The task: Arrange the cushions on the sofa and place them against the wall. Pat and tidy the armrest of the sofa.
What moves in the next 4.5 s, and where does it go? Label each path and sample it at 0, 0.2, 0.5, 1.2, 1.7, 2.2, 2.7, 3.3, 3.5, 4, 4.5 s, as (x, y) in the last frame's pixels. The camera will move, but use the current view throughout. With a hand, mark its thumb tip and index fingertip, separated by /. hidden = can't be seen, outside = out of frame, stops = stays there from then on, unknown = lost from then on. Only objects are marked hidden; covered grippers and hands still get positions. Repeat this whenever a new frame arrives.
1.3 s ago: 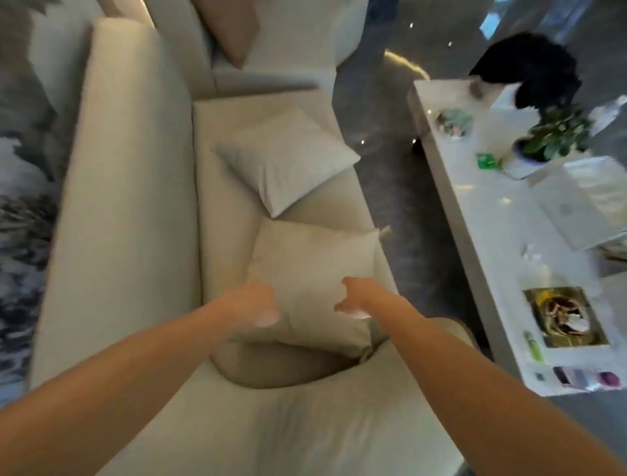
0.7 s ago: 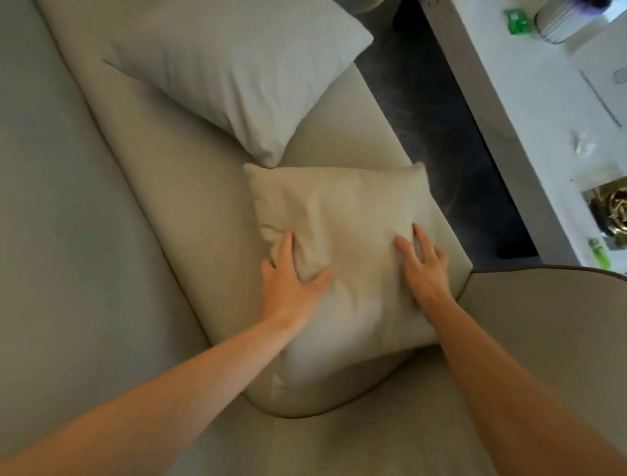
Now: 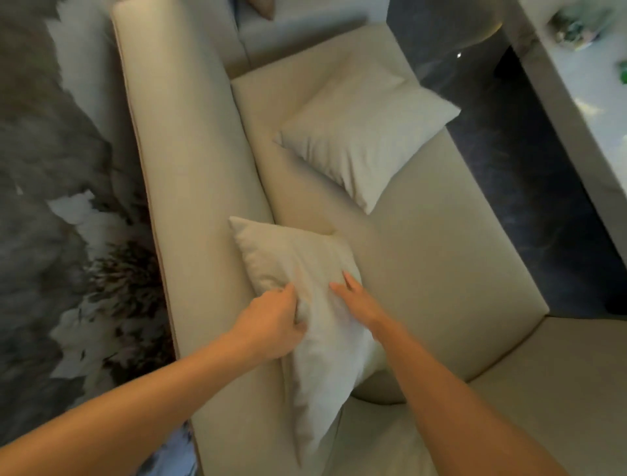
light beige square cushion: (309, 314) (314, 298) (312, 264) stops
light beige square cushion: (364, 130) (364, 130) (364, 130) (306, 108) (239, 109) (245, 104) stops
long beige sofa: (392, 245) (392, 245) (392, 245) (392, 245) (392, 245) (392, 245) (380, 257) (374, 270) (357, 258) (330, 237) (340, 238)
left hand: (305, 319)/(293, 295) (317, 244)/(304, 235) (333, 154)/(314, 160) (267, 85)/(266, 79) (230, 154)/(232, 142) (256, 475)/(232, 437) outside outside/(239, 457) (244, 443)/(209, 416) (193, 379)/(168, 346) (190, 383)/(174, 356)
right hand: (329, 282)/(341, 273) (363, 238)/(368, 230) (378, 164)/(398, 154) (285, 139)/(276, 142) (239, 168)/(233, 178) outside/(407, 469) outside outside/(383, 474) outside/(354, 471) (277, 425)/(294, 411) (285, 421)/(296, 378)

